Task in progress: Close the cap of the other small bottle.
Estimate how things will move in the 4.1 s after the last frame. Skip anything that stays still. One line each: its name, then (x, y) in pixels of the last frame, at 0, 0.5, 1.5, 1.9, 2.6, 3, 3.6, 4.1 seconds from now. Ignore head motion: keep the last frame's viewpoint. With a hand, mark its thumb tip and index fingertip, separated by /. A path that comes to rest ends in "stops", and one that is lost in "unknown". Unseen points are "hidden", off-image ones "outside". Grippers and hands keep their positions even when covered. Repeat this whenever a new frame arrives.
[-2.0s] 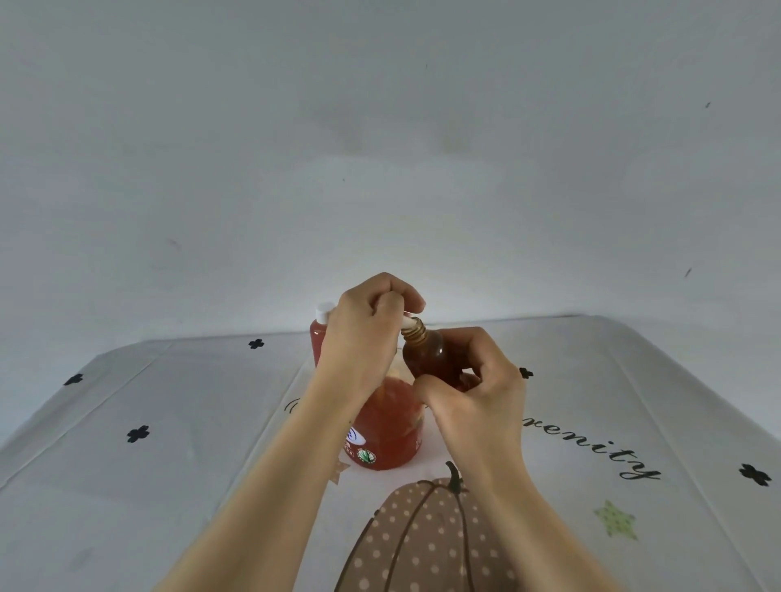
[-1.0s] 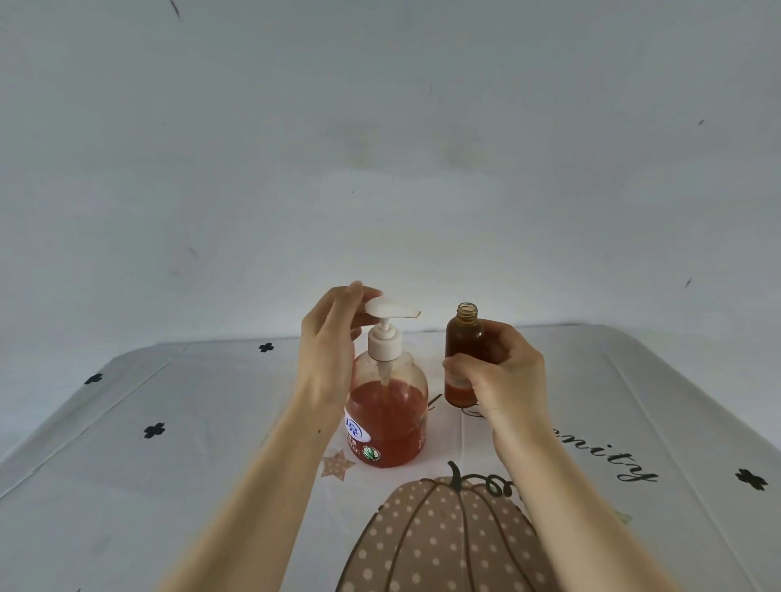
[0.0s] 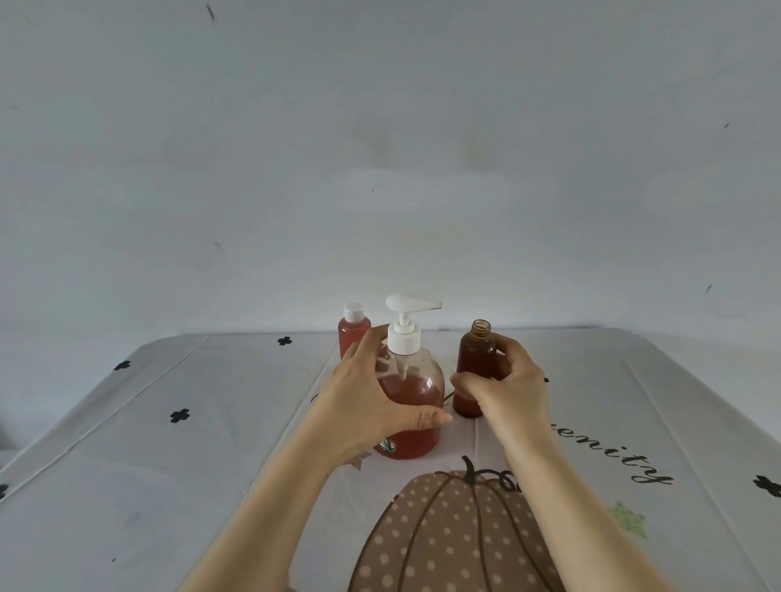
large pump bottle of red soap: (408, 399) (358, 379) (300, 359) stops
small amber bottle: (475, 371) (474, 371) (475, 370) (472, 373) (472, 369) (455, 362) (456, 360) (449, 354)
white screw cap: hidden hidden hidden (500, 409) (497, 389) (503, 352) (501, 330) (475, 306)
left hand: (456, 420)/(406, 332) (391, 386)/(350, 336) (337, 349)/(280, 309) (426, 311)/(399, 263) (491, 375)/(470, 344) (472, 364)/(456, 336) (476, 371)/(463, 340) (465, 362)/(453, 337)
right hand: (454, 378)/(473, 336) (446, 375)/(473, 327) (447, 376)/(471, 332) (486, 364)/(490, 322) (491, 387)/(490, 383) (492, 355)/(493, 331) (488, 338)/(499, 313) (473, 305)/(469, 288)

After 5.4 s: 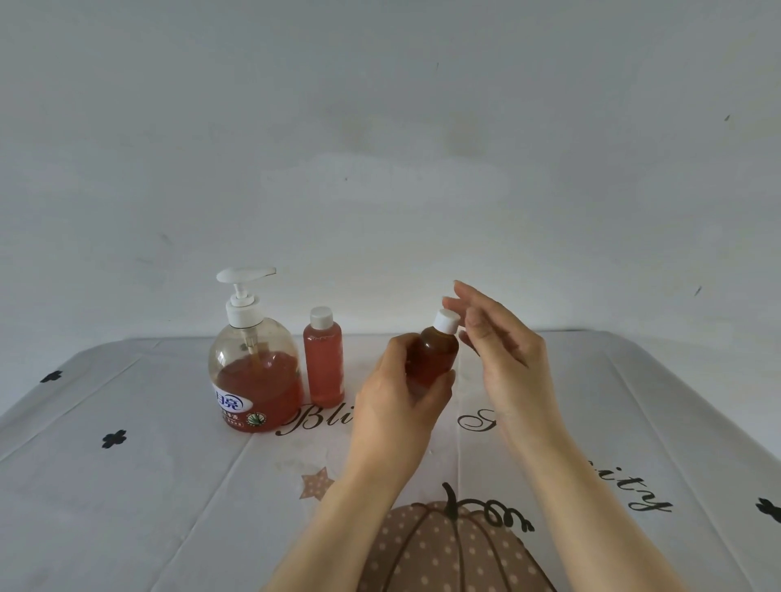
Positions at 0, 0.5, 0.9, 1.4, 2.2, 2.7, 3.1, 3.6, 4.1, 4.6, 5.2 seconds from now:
large pump bottle of red soap: (255, 371) (255, 371) (255, 371) (255, 371) (255, 371) (255, 371) (255, 371) (255, 371) (255, 371) (255, 371) (283, 354)
small amber bottle: (428, 364) (430, 364) (429, 365) (431, 370) (417, 368) (407, 380) (408, 381) (435, 340) (428, 333) (425, 325) (425, 325)
white screw cap: (447, 321) (448, 322) (447, 325) (449, 329) (428, 329) (412, 333) (413, 334) (440, 299) (432, 292) stops
small clear bottle of red soap: (323, 360) (323, 360) (323, 360) (323, 360) (323, 360) (325, 356) (342, 350) (382, 331) stops
left hand: (451, 372)/(435, 345) (452, 371)/(437, 346) (453, 373)/(438, 345) (454, 376)/(437, 349) (440, 373)/(419, 346) (343, 344)/(330, 304) (361, 356)/(326, 310) (379, 338)/(383, 304) (391, 329)/(381, 287) (276, 318)/(229, 278) (316, 383)/(254, 320)
right hand: (466, 311)/(452, 287) (460, 314)/(453, 287) (455, 321)/(451, 289) (448, 326)/(452, 295) (445, 326)/(442, 294) (431, 374)/(404, 342) (379, 401)/(395, 374) (427, 354)/(432, 326) (421, 349)/(430, 317) (414, 346)/(397, 331) (371, 364)/(356, 354)

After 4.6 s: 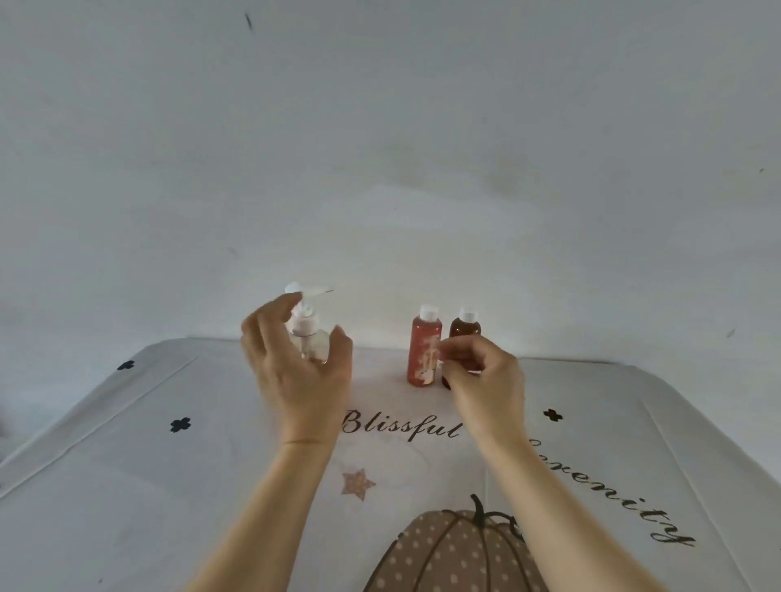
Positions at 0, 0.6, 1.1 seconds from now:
large pump bottle of red soap: (310, 360) (330, 362) (363, 345)
left hand: (333, 329)/(298, 291) (357, 390)/(304, 329) (390, 365)/(335, 317)
right hand: (449, 364)/(436, 349) (408, 377)/(396, 367) (430, 379)/(412, 369)

